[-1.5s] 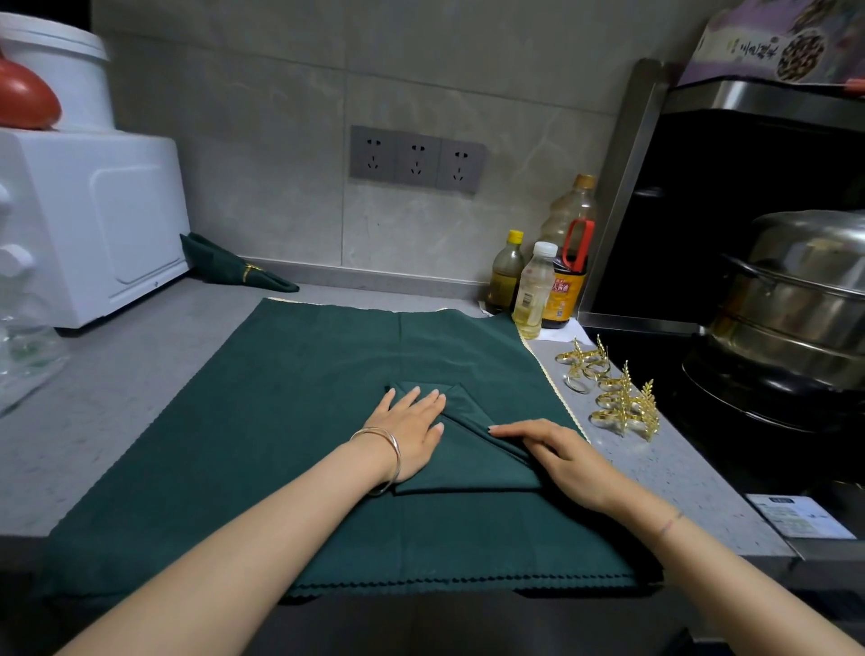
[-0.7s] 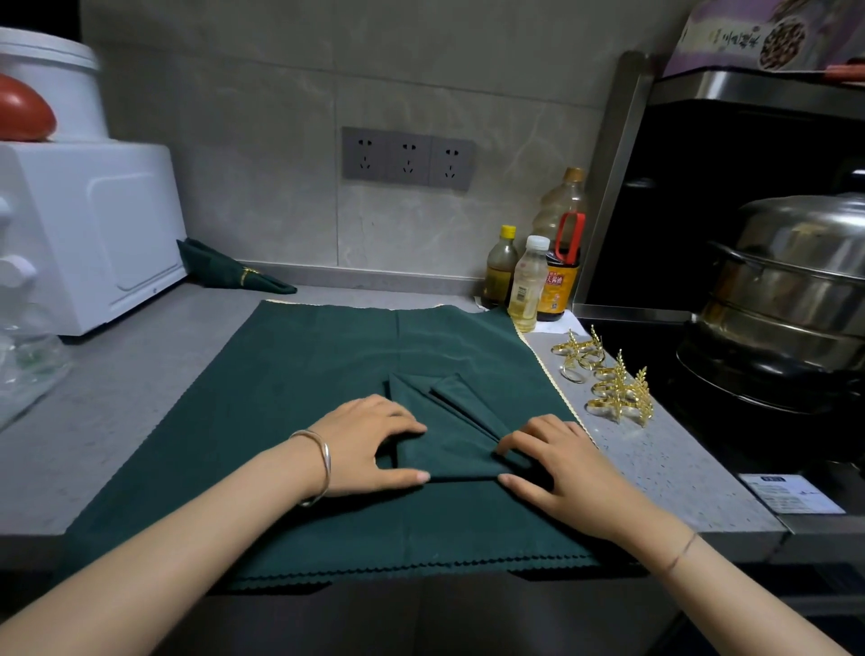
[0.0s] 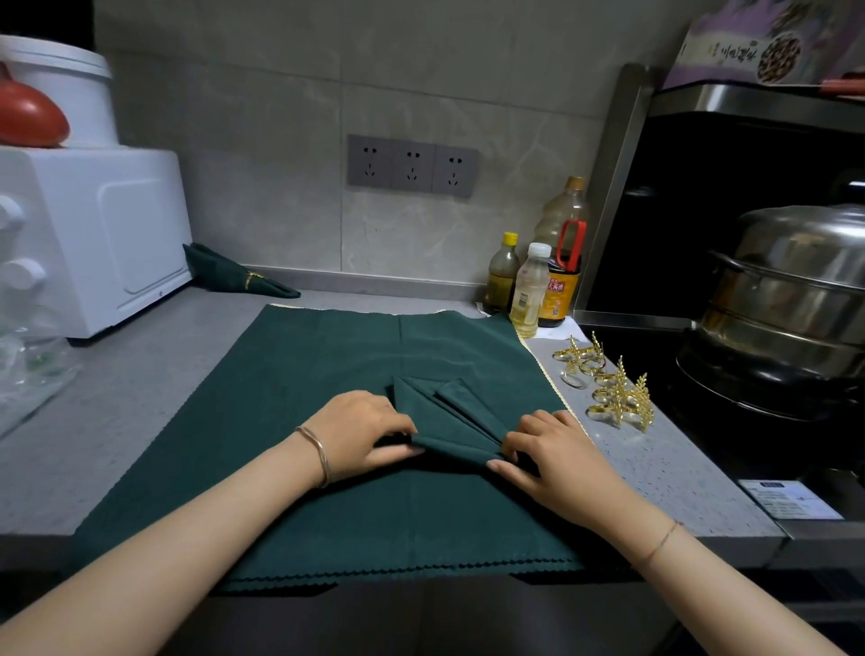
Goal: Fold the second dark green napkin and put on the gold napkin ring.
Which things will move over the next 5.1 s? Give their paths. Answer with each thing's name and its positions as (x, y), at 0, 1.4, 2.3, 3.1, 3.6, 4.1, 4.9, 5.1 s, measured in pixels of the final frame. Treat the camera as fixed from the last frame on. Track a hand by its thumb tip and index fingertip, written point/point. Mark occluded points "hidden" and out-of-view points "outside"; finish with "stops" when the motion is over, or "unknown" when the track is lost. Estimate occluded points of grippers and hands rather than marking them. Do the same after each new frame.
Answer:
dark green napkin: (453, 425) (451, 416) (438, 397) (420, 443) (424, 443) (432, 417) (459, 434) (489, 425)
left hand: (428, 442)/(410, 441) (429, 408)/(447, 392) (427, 424)/(423, 359) (424, 485)/(429, 421) (416, 472)/(430, 439) (423, 395)/(382, 404) (466, 453)/(471, 409) (488, 430)/(495, 406)
right hand: (486, 459)/(514, 470) (475, 461)/(464, 428) (439, 412)/(426, 412) (449, 447)/(444, 415) (456, 466)/(451, 456) (456, 438)/(470, 439) (470, 423)/(503, 428) (508, 416)/(525, 437)

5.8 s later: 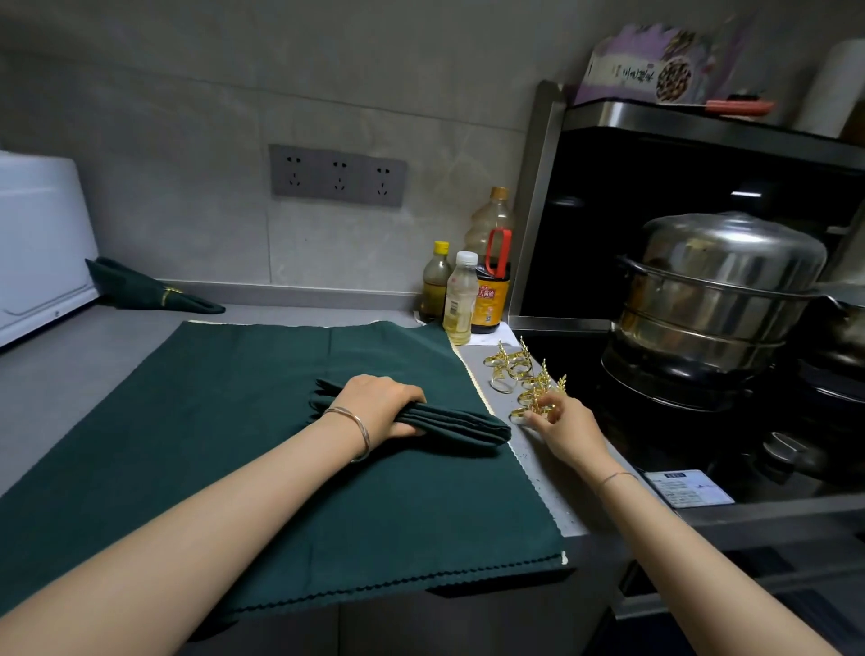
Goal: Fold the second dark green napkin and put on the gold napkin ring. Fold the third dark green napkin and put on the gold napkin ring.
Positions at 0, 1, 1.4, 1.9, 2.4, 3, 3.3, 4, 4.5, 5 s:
dark green napkin: (422, 417) (373, 419) (371, 426) (363, 415) (316, 409) (231, 311) (168, 284) (133, 298) stops
gold leaf napkin ring: (532, 407) (406, 424) (401, 433) (372, 416) (364, 415) (267, 320) (202, 289) (146, 298) stops
left hand: (429, 417)/(427, 390) (387, 415)/(384, 395) (410, 452)/(415, 399) (383, 425)/(383, 390) (297, 414)/(303, 353) (127, 355)/(106, 329) (132, 355)/(118, 337) (135, 354)/(122, 340) (224, 407)/(227, 374) (272, 614)/(301, 482)
right hand: (522, 410)/(535, 401) (412, 445)/(416, 400) (431, 432)/(427, 419) (432, 424)/(428, 416) (359, 444)/(368, 399) (252, 338)/(263, 325) (184, 302)/(199, 292) (178, 299)/(191, 290) (303, 399)/(319, 374) (339, 576)/(334, 488)

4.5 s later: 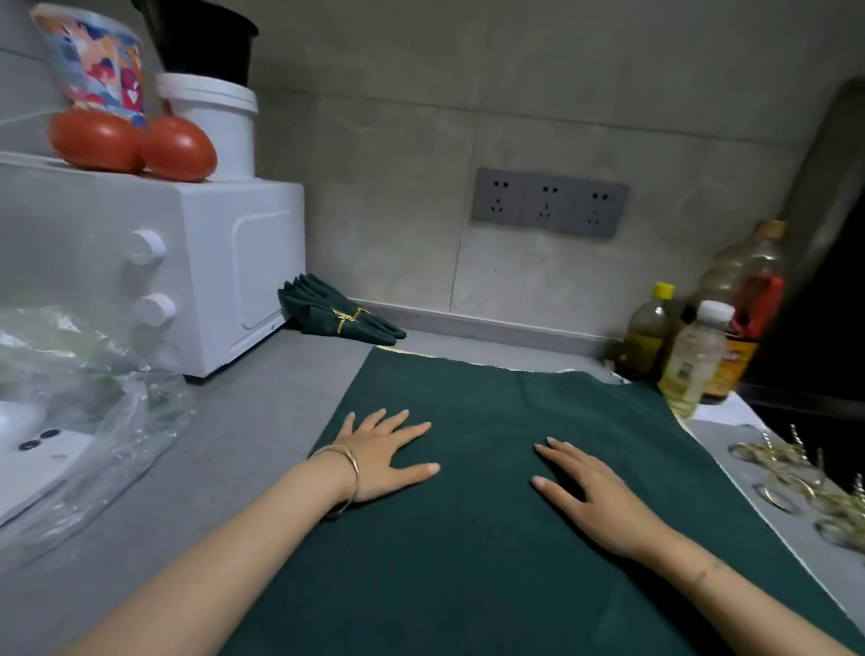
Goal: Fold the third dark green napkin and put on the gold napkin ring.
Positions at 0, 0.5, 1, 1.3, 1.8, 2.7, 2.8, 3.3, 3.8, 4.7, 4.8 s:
dark green napkin: (500, 480) (500, 480) (500, 480) (507, 458) (515, 480) (514, 492) stops
left hand: (436, 466)/(430, 420) outside/(574, 626) outside/(570, 642) outside/(551, 651) (452, 601)/(407, 626) (419, 412)/(409, 414) (419, 407)/(410, 406) (418, 394)/(410, 395) (506, 458)/(499, 420) (454, 514)/(434, 464) (438, 510)/(416, 460)
right hand: (531, 478)/(533, 440) outside outside outside outside (642, 457)/(656, 462) (634, 452)/(644, 451) (622, 442)/(631, 438) (615, 449)/(615, 420) (632, 544)/(628, 494) (657, 546)/(654, 497)

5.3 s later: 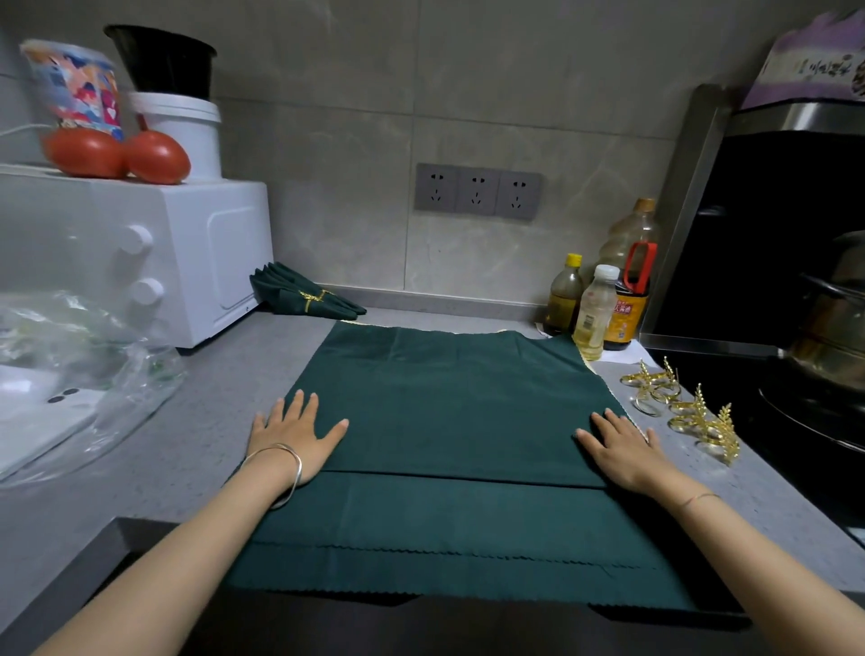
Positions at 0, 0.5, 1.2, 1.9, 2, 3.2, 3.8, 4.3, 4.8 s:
dark green napkin: (457, 419) (457, 419) (442, 430) (467, 427) (469, 426) stops
left hand: (344, 419)/(313, 389) (343, 417)/(314, 386) (342, 412)/(300, 372) (352, 444)/(346, 410) (352, 446)/(347, 411) (382, 414)/(373, 387) (383, 414)/(374, 385) (445, 412)/(414, 380) (448, 418)/(418, 385)
right hand: (577, 430)/(590, 409) (433, 367)/(452, 362) (327, 356)/(323, 354) (441, 453)/(434, 448) (442, 454)/(437, 451) (399, 403)/(386, 380) (425, 386)/(431, 366) (460, 381)/(477, 365) (480, 368)/(504, 367)

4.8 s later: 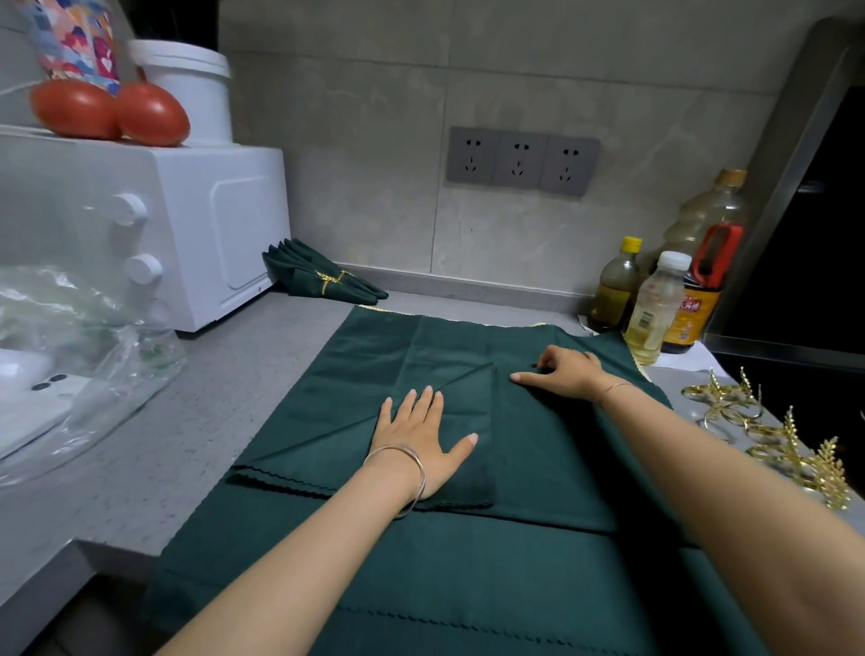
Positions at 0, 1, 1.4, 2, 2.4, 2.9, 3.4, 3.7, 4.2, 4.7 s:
dark green napkin: (500, 444) (498, 451) (500, 454) (499, 454) (499, 454) (499, 454) (499, 454) (499, 454) (496, 449) (481, 439)
left hand: (470, 432)/(437, 388) (490, 430)/(487, 400) (500, 440)/(501, 406) (505, 446)/(494, 405) (506, 448)/(494, 406) (504, 447)/(494, 405) (500, 456)/(495, 421) (511, 536)/(509, 479) (515, 590)/(514, 493) (511, 578)/(514, 486)
right hand: (511, 370)/(539, 369) (519, 485)/(522, 491) (516, 505)/(519, 512) (538, 394)/(523, 371) (516, 416)/(515, 390) (637, 497)/(641, 449) (634, 520)/(611, 465) (561, 530)/(535, 484) (613, 524)/(562, 487) (634, 363)/(640, 367)

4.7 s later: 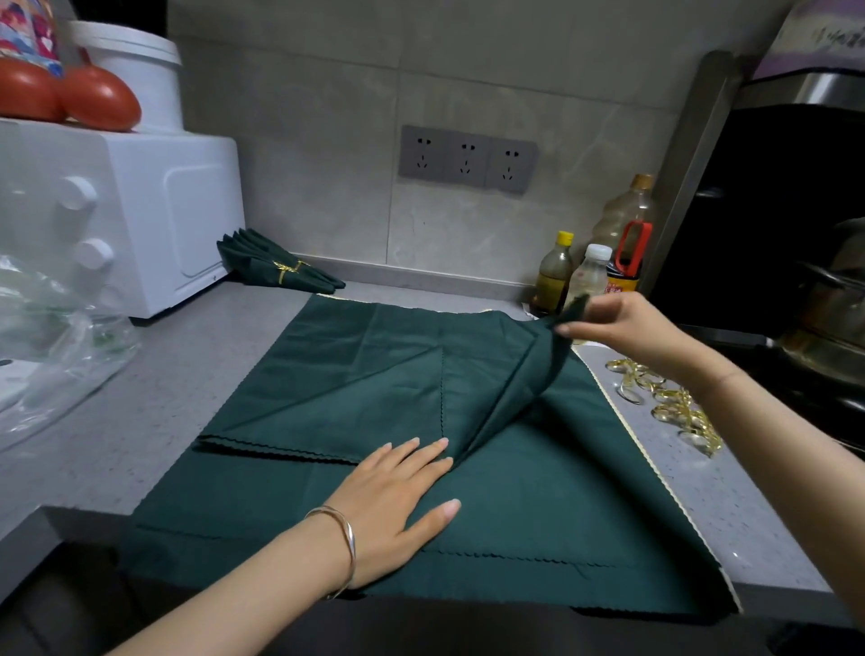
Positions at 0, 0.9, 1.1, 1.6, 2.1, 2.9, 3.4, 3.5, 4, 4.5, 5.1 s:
dark green napkin: (432, 406) (414, 414) (413, 414) (414, 410) (414, 410) (414, 410) (411, 412) (412, 412) (431, 446) (449, 427) (466, 410)
left hand: (453, 504)/(459, 441) (460, 500)/(460, 435) (468, 500)/(461, 415) (477, 516)/(463, 435) (488, 522)/(461, 439) (434, 512)/(428, 437) (444, 496)/(433, 442) (422, 465)/(429, 430) (363, 448)/(385, 456) (374, 444)/(388, 434) (408, 400)/(397, 413)
right hand: (557, 333)/(563, 337) (447, 359)/(459, 362) (447, 360)/(461, 363) (488, 400)/(469, 384) (488, 450)/(461, 423) (460, 477)/(446, 448) (444, 452)/(444, 467) (454, 453)/(459, 469) (523, 479)/(519, 480) (509, 476)/(526, 480) (519, 396)/(522, 378)

